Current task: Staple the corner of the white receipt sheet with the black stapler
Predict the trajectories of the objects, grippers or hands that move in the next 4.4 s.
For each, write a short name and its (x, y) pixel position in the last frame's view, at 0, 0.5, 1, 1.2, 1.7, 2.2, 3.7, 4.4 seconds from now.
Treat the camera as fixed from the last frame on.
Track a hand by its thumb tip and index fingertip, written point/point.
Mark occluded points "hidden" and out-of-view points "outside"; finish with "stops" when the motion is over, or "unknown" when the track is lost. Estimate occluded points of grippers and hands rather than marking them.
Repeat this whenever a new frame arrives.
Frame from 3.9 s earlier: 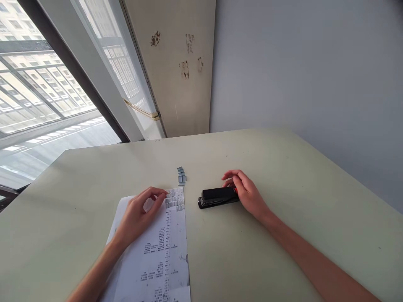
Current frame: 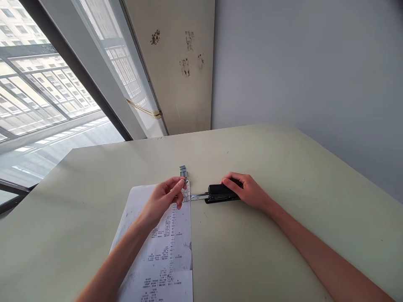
single short staple strip: (184, 180) (184, 184) (179, 183) (179, 187) (181, 187) (184, 186) (184, 187) (192, 195)
left hand: (186, 181)/(188, 184) (185, 183)/(190, 184) (180, 181)/(189, 182) (181, 184)/(189, 182) (182, 190)/(188, 181) (184, 184)/(193, 185) (186, 185)/(190, 191) (194, 197)/(197, 195)

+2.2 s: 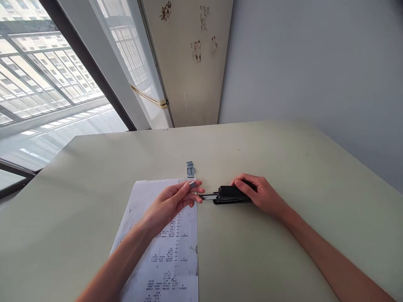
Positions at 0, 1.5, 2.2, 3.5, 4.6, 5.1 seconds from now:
black stapler: (236, 194) (235, 194) (236, 194) (234, 215) (232, 218) (234, 221)
white printed receipt sheet: (159, 241) (159, 241) (159, 241) (159, 241) (159, 241) (158, 256)
single short staple strip: (193, 185) (194, 186) (201, 195) hidden hidden hidden
left hand: (192, 183)/(202, 184) (195, 185)/(198, 191) (202, 197)/(205, 194) (222, 235)/(215, 228) (209, 217)/(205, 206) (175, 182)/(169, 186)
right hand: (234, 181)/(235, 192) (234, 181)/(235, 192) (234, 181)/(234, 192) (228, 194)/(229, 200) (228, 223)/(225, 212) (234, 231)/(229, 217)

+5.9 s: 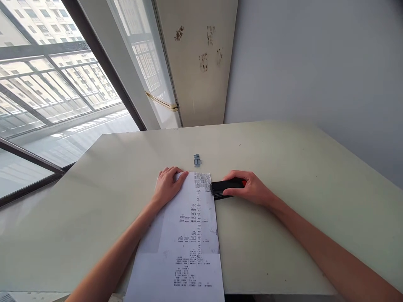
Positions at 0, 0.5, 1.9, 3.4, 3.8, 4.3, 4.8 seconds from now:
black stapler: (229, 188) (228, 186) (224, 190) stops
white printed receipt sheet: (180, 231) (179, 229) (170, 233) (171, 227) (170, 230) stops
left hand: (186, 172)/(184, 178) (194, 194)/(198, 189) (215, 224)/(223, 204) (214, 220)/(220, 202) stops
right hand: (223, 193)/(223, 186) (222, 191)/(223, 185) (209, 170)/(207, 172) (209, 171)/(208, 174) stops

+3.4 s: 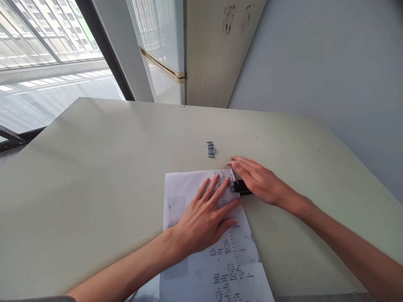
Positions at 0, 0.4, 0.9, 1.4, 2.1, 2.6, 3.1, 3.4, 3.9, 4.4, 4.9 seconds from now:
black stapler: (246, 189) (244, 188) (243, 187) (244, 187) (243, 187) (243, 188) (242, 187) (239, 189) (232, 191) (251, 187) (252, 182)
white printed receipt sheet: (207, 244) (208, 245) (209, 245) (209, 245) (210, 246) (211, 246) (211, 246) (211, 246) (208, 246) (203, 244) (189, 244)
right hand: (234, 165)/(225, 167) (233, 165)/(225, 167) (232, 165)/(225, 167) (234, 165)/(226, 167) (234, 165)/(226, 168) (235, 165)/(226, 169) (234, 166)/(225, 168) (232, 167)/(224, 165) (226, 172)/(222, 161) (244, 167)/(231, 171) (264, 168)/(252, 181)

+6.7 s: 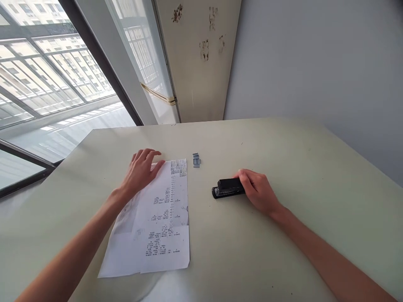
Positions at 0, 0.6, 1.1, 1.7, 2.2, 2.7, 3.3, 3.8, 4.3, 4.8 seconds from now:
black stapler: (232, 187) (234, 187) (237, 187) (238, 187) (237, 187) (236, 189) (239, 196) (243, 192) (243, 187) (244, 185)
small pile of staple strips: (196, 160) (198, 160) (206, 170) stops
left hand: (165, 161)/(163, 156) (204, 166)/(200, 153) (210, 180)/(208, 164) (183, 176)/(184, 172) (175, 173)/(177, 171) (183, 176)/(184, 176) (203, 165)/(212, 167) (200, 162)/(201, 170) (211, 171)/(198, 163) (211, 169)/(204, 157)
right hand: (240, 171)/(236, 186) (241, 169)/(239, 186) (244, 170)/(242, 187) (249, 164)/(242, 165) (247, 165)/(241, 168) (232, 195)/(229, 184) (230, 186)/(227, 190) (236, 181)/(228, 184) (238, 176)/(229, 179) (240, 174)/(230, 177)

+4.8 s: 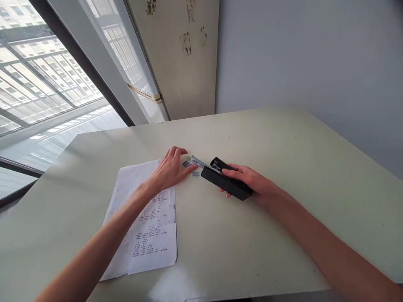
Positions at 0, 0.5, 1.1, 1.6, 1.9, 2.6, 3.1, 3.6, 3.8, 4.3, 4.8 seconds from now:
black stapler: (227, 180) (228, 176) (226, 177) (230, 171) (226, 178) (223, 183) (221, 186) (221, 187) (221, 187) (222, 190) (222, 191)
white printed receipt sheet: (142, 213) (142, 213) (142, 213) (135, 221) (136, 235) (146, 236) stops
small pile of staple strips: (188, 166) (190, 166) (183, 155) stops
left hand: (196, 167)/(189, 155) (202, 169)/(195, 157) (193, 156)/(186, 147) (156, 159)/(153, 160) (160, 167)/(156, 172) (187, 195)/(188, 189) (207, 195)/(201, 196) (211, 195)/(202, 195) (205, 196)/(198, 197) (191, 207)/(184, 198) (174, 162)/(177, 157)
right hand: (221, 169)/(214, 173) (223, 165)/(217, 171) (221, 166)/(216, 171) (222, 165)/(221, 162) (218, 182)/(217, 169) (221, 175)/(217, 177) (222, 162)/(217, 177) (219, 172)/(223, 185) (220, 172)/(225, 186) stops

